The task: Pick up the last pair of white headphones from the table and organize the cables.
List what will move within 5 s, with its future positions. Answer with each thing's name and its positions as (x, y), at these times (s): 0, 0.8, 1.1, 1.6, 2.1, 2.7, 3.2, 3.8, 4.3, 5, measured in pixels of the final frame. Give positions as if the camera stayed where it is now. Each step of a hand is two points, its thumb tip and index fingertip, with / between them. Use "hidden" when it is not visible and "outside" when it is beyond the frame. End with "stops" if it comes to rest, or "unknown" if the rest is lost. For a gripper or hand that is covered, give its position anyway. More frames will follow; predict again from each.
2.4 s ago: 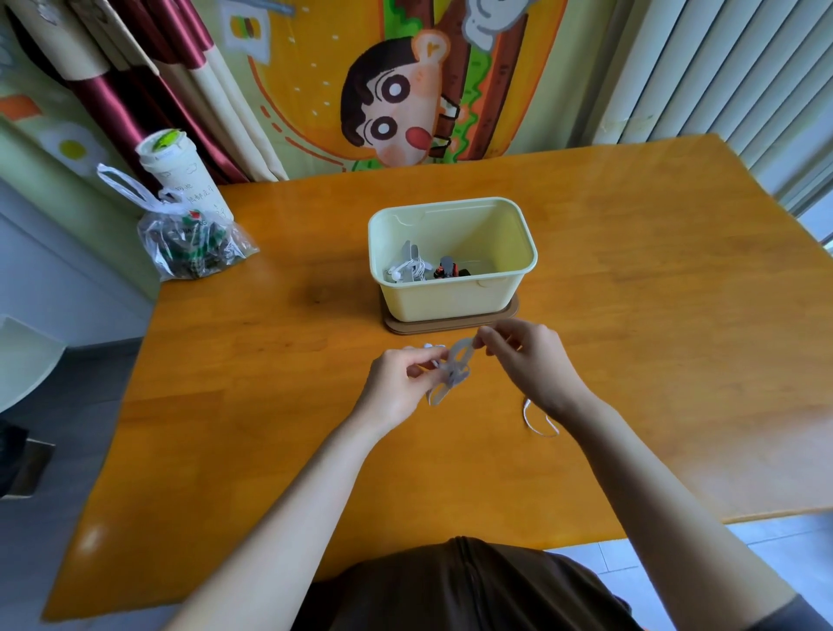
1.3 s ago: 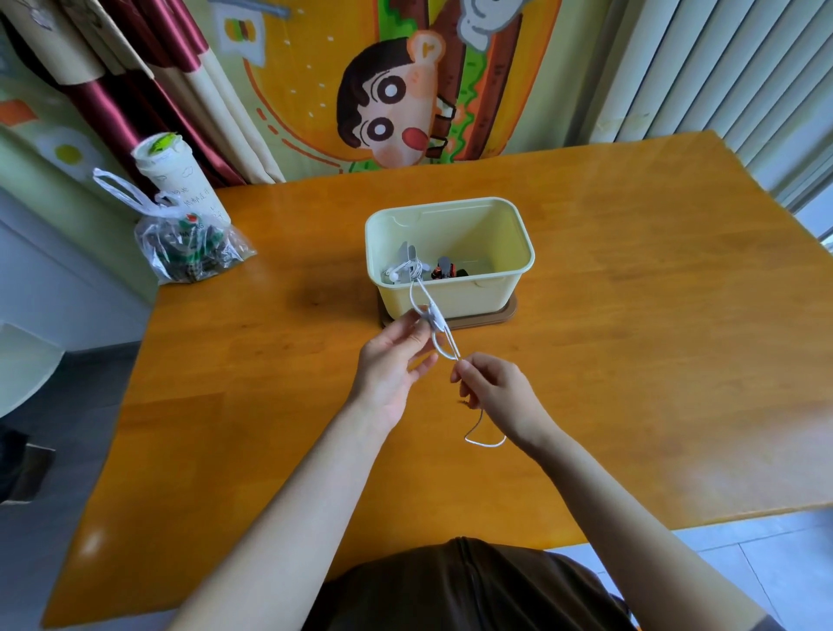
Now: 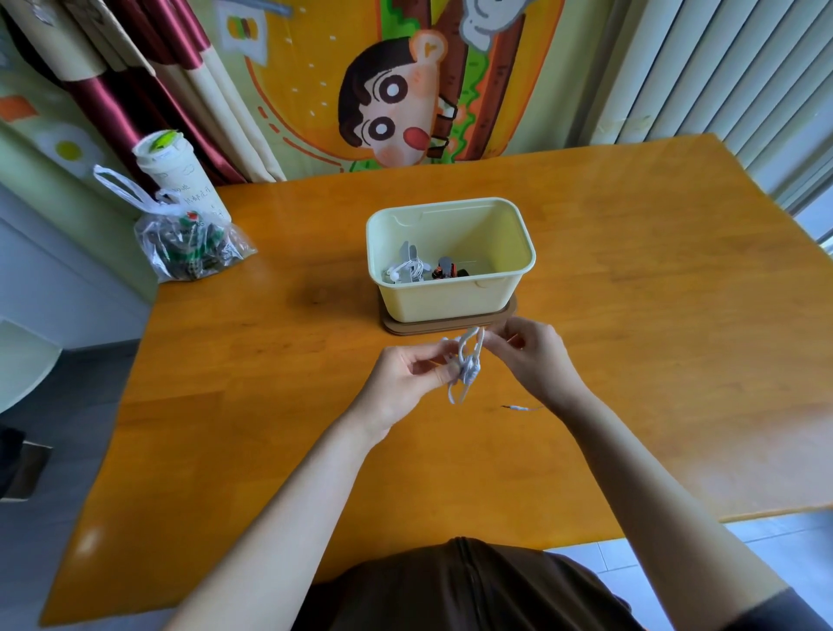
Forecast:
white earphones with gray cable clip: (466, 366) (434, 331) (440, 351) (470, 370) (442, 320) (440, 340) (461, 371) (448, 330) stops
left hand: (463, 367)/(473, 344) (423, 333)/(424, 315) (436, 351)/(435, 332) (466, 372)/(475, 347) (436, 322)/(439, 305) (433, 343)/(430, 321) (453, 372)/(459, 343) (443, 338)/(452, 316) (434, 326)/(434, 315) (435, 323)/(435, 320)
right hand: (478, 333)/(485, 346) (451, 362)/(441, 369) (464, 345)/(466, 357) (484, 327)/(495, 336) (460, 356)/(459, 372) (455, 359)/(450, 363) (481, 327)/(495, 334) (469, 337)/(468, 356) (465, 356)/(460, 366) (463, 363)/(458, 374)

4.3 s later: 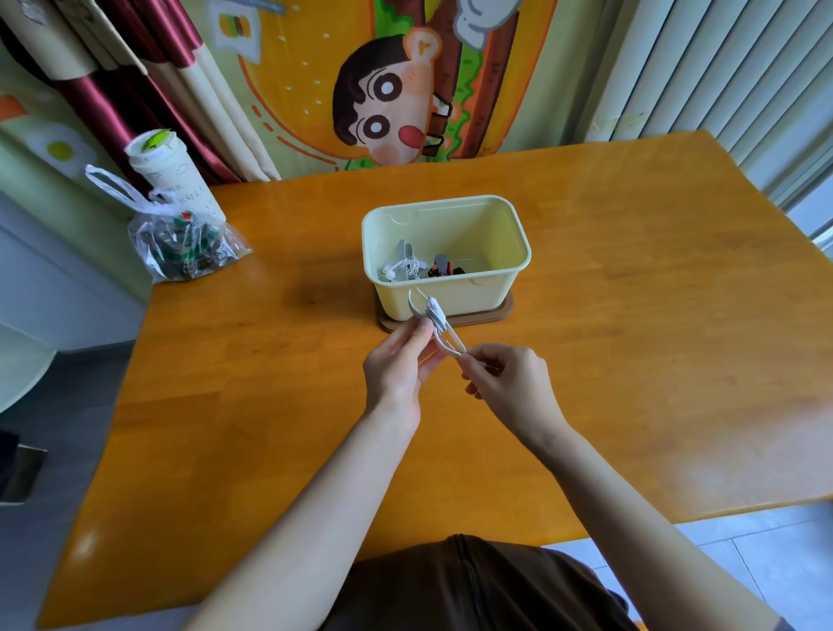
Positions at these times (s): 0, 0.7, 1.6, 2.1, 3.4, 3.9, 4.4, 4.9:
white earphones with gray cable clip: (437, 320) (439, 324) (461, 340) (473, 345) (464, 332) (457, 330) (455, 334) (454, 343)
left hand: (430, 324)/(430, 312) (432, 321)/(431, 317) (467, 348)/(431, 333) (471, 363)/(475, 341) (461, 339)/(469, 326) (449, 328)/(457, 320) (444, 325)/(454, 323) (443, 334)/(450, 329)
right hand: (462, 353)/(456, 363) (459, 360)/(455, 372) (463, 343)/(468, 337) (475, 339)/(490, 321) (470, 334)/(460, 317) (458, 331)/(466, 328) (460, 335)/(461, 330) (459, 345)/(476, 340)

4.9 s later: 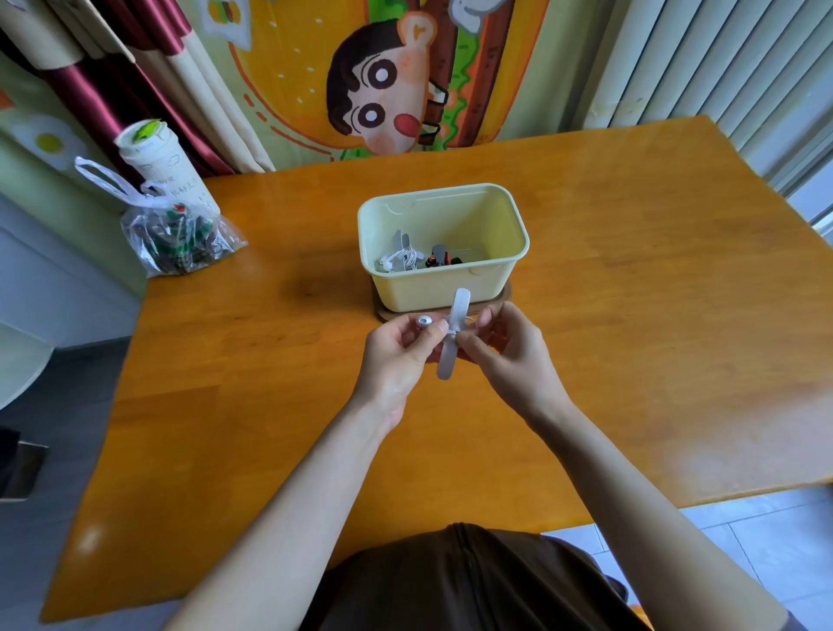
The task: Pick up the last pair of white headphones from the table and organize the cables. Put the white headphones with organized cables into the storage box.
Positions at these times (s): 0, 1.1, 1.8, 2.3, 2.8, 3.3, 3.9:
white earphones with gray cable clip: (452, 333) (453, 336) (451, 328) (453, 320) (455, 317) (474, 218) hidden
left hand: (441, 323)/(448, 319) (444, 331)/(449, 323) (444, 325)/(447, 316) (443, 322)/(447, 308) (442, 317)/(446, 312) (416, 263)/(415, 245) (412, 264)/(412, 264)
right hand: (457, 334)/(474, 329) (456, 333)/(453, 325) (457, 325)/(452, 314) (450, 321)/(456, 292) (453, 326)/(472, 300) (474, 225)/(491, 216) (482, 255)/(481, 258)

